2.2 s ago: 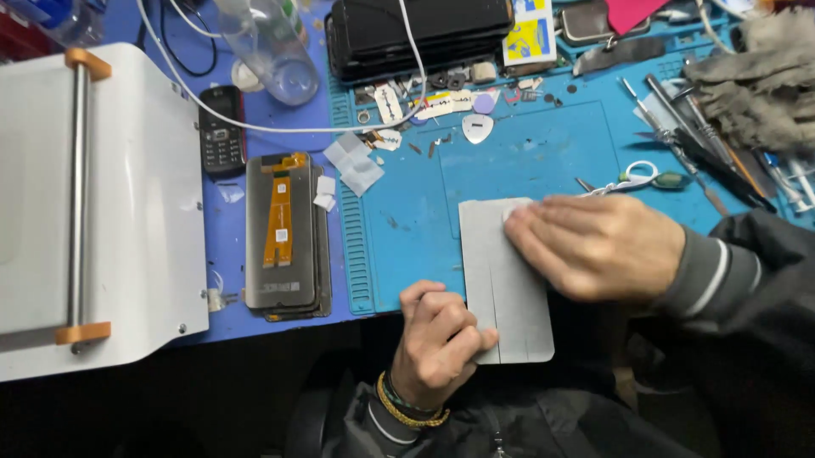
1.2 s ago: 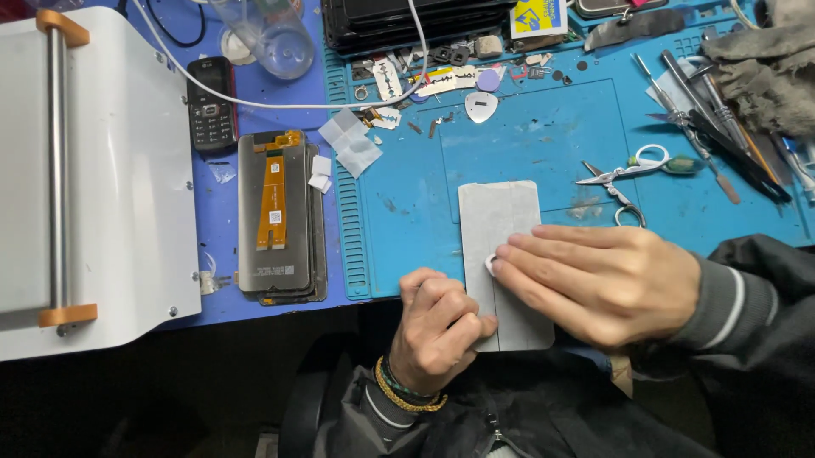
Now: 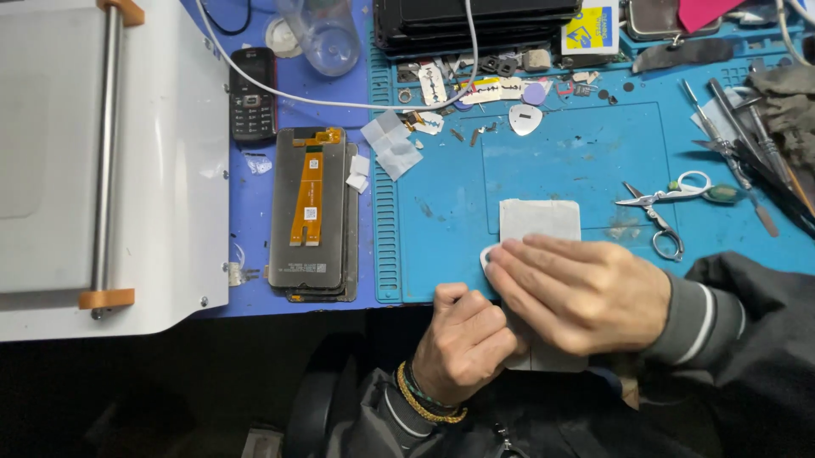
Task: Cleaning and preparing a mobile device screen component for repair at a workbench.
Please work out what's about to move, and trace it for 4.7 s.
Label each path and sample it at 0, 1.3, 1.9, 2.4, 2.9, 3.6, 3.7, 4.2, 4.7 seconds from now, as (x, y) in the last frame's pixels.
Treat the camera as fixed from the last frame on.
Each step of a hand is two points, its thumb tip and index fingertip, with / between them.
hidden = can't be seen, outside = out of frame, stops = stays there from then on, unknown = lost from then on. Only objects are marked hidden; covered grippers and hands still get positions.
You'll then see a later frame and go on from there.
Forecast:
phone screen covered in light grey tape: (542, 285) (509, 265) (557, 196) (583, 236) (580, 250) (586, 260) (583, 260) (577, 268) (577, 266)
small white plastic camera cover with holes: (493, 258) (619, 215) (685, 187) (693, 197) (695, 153) (626, 162) (622, 162) (614, 173) (613, 170)
left hand: (513, 324)/(505, 350) (489, 297)/(481, 303) (575, 245)/(552, 185) (610, 238)/(589, 194) (600, 236)/(586, 190) (609, 242)/(579, 224) (607, 243)/(566, 215) (603, 249)/(575, 222) (602, 240)/(573, 216)
right hand: (517, 303)/(491, 270) (631, 219)/(637, 195) (703, 188)/(701, 165) (712, 187)/(698, 171) (687, 153)/(727, 105) (628, 159)/(633, 135) (627, 158)/(629, 135) (618, 170)/(616, 153) (620, 162)/(616, 148)

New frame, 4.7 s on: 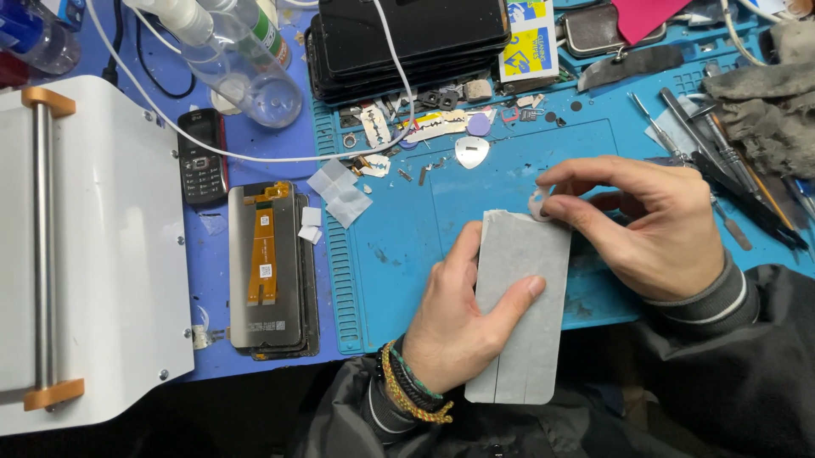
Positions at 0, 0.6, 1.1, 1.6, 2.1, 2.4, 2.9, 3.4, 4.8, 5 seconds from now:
small white plastic camera cover with holes: (545, 202) (546, 194) (540, 202) (534, 208) (528, 212) (537, 206) (582, 166) (546, 206) (524, 217) (549, 181)
left hand: (539, 280)/(514, 252) (540, 272)/(517, 244) (539, 283)/(514, 252) (545, 291)/(502, 267) (546, 299)/(506, 269) (537, 283)/(506, 254) (529, 280)/(506, 235) (539, 288)/(507, 254) (544, 306)/(508, 266) (536, 291)/(497, 269)
right hand: (551, 194)/(546, 180) (554, 194)/(546, 175) (547, 201)/(538, 180) (542, 207)/(530, 188) (535, 204)/(531, 186) (543, 196)/(537, 185) (583, 164)/(592, 135) (546, 206)/(552, 181) (526, 211)/(533, 191) (549, 174)/(567, 157)

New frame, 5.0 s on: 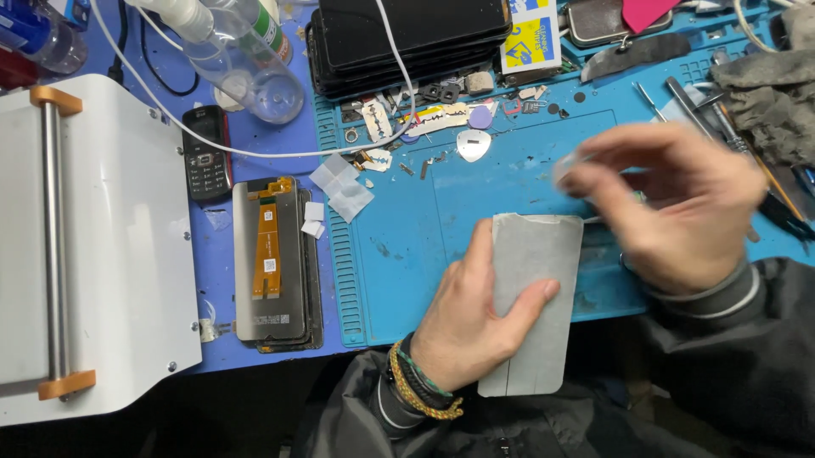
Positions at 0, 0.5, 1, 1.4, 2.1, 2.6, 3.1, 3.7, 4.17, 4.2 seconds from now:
phone screen covered in light grey tape: (530, 305) (522, 297) (521, 299) (523, 302) (520, 299) (512, 287) (515, 294) (523, 300) stops
small white plastic camera cover with holes: (568, 170) (580, 175) (560, 193) (554, 197) (560, 190) (593, 159) (565, 183) (557, 187) (559, 191) (567, 182)
left hand: (553, 283)/(512, 261) (541, 271)/(519, 223) (541, 273)/(521, 233) (546, 279)/(516, 249) (541, 271)/(517, 229) (531, 259)/(509, 217) (534, 264)/(516, 220) (545, 275)/(524, 230) (547, 279)/(529, 242) (546, 278)/(530, 240)
right hand: (569, 163)/(588, 146) (580, 165)/(596, 145) (563, 185)/(575, 166) (560, 186)/(564, 169) (567, 181)/(569, 162) (593, 147)/(605, 132) (563, 178)/(576, 156) (559, 181)/(570, 161) (565, 176)/(573, 159) (570, 172)/(582, 153)

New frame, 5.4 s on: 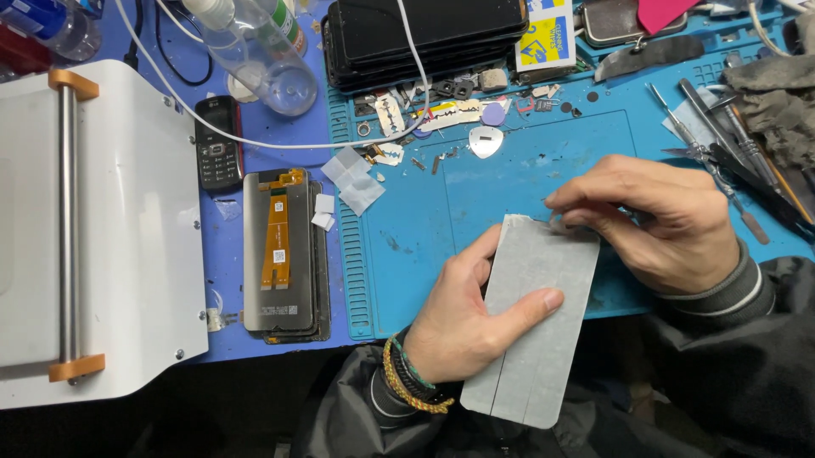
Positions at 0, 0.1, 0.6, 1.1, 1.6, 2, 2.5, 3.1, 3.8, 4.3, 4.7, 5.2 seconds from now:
phone screen covered in light grey tape: (531, 321) (531, 320) (530, 311) (531, 310) (528, 309) (529, 310) (525, 305) (533, 311) (550, 316) (523, 201) (448, 218) (446, 219)
small white plastic camera cover with holes: (560, 220) (561, 219) (598, 184) (573, 203) (574, 201) (569, 202) (570, 195) (583, 180) (560, 218) (638, 136) (563, 220) (578, 196)
left hand: (558, 294)/(550, 245) (557, 295)/(549, 245) (552, 282)/(543, 240) (555, 282)/(544, 245) (552, 281)/(541, 243) (553, 285)/(543, 244) (544, 276)/(530, 237) (556, 289)/(547, 247) (573, 294)/(572, 259) (473, 266)/(418, 166) (502, 239)/(477, 179) (503, 242)/(488, 198)
right hand: (563, 208)/(557, 202) (563, 207)/(557, 201) (598, 165)/(607, 149) (573, 187)/(585, 170) (573, 188)/(585, 170) (572, 184)/(580, 172) (570, 181)/(581, 164) (578, 182)/(595, 149) (567, 214)/(575, 187) (630, 129)/(665, 108) (556, 235)/(568, 200) (570, 189)/(589, 160)

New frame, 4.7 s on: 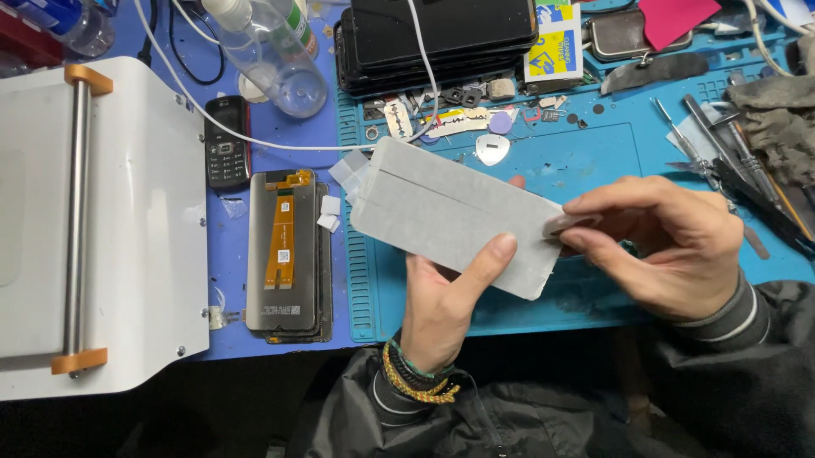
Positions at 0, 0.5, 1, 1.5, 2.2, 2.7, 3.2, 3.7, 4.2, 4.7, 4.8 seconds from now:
phone screen covered in light grey tape: (458, 218) (456, 219) (458, 219) (466, 222) (452, 223) (457, 213) (459, 217) (452, 218) (446, 219) (423, 226) (427, 225)
small white plastic camera cover with holes: (570, 224) (585, 201) (579, 208) (571, 208) (572, 205) (571, 190) (586, 184) (570, 196) (568, 196) (554, 210) (587, 186)
left hand: (512, 239)/(488, 181) (512, 243)/(497, 200) (511, 243)/(498, 206) (525, 251)/(510, 210) (509, 242)/(494, 210) (519, 234)/(503, 198) (521, 237)/(499, 194) (512, 238)/(489, 196) (508, 238)/(482, 197) (484, 235)/(456, 188) (485, 239)/(437, 185)
right hand: (563, 238)/(576, 204) (577, 195)/(597, 166) (573, 208)/(587, 183) (570, 206)/(595, 190) (573, 205)/(596, 187) (574, 196)/(595, 179) (589, 190)/(607, 169) (572, 201)/(595, 181) (572, 198)/(595, 182) (560, 213)/(575, 199) (589, 180)/(619, 172)

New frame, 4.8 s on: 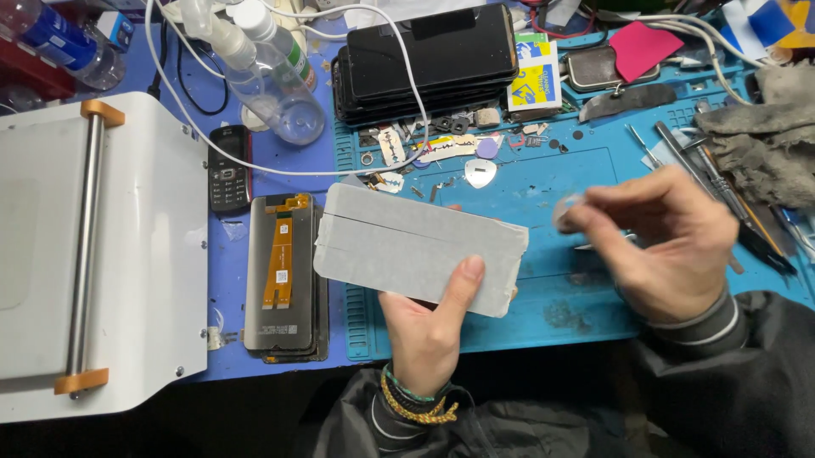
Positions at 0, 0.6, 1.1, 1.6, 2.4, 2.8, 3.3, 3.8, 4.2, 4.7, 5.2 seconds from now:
phone screen covered in light grey tape: (420, 249) (443, 251) (447, 255) (490, 272) (555, 208) (557, 210) (546, 213) (597, 175) (516, 205) (474, 282) (490, 315)
small white plastic camera cover with holes: (568, 212) (559, 228) (561, 230) (592, 207) (644, 164) (643, 172) (632, 189) (699, 163) (565, 266) (545, 248) (528, 232)
left hand: (474, 262)/(429, 212) (504, 272)/(482, 234) (507, 279)/(482, 233) (531, 300)/(532, 269) (505, 301)/(482, 217) (499, 299)/(477, 228) (489, 272)/(433, 195) (528, 278)/(503, 217) (442, 261)/(456, 229) (401, 267)/(404, 225) (445, 250)/(465, 235)
right hand: (569, 208)/(596, 200) (559, 228)/(587, 216) (561, 230)/(586, 219) (587, 199)/(616, 179) (642, 154)/(673, 144) (641, 162)/(673, 154) (625, 184)/(654, 169) (701, 151)/(726, 150) (572, 271)/(572, 249) (534, 267)/(519, 232) (759, 158)/(777, 137)

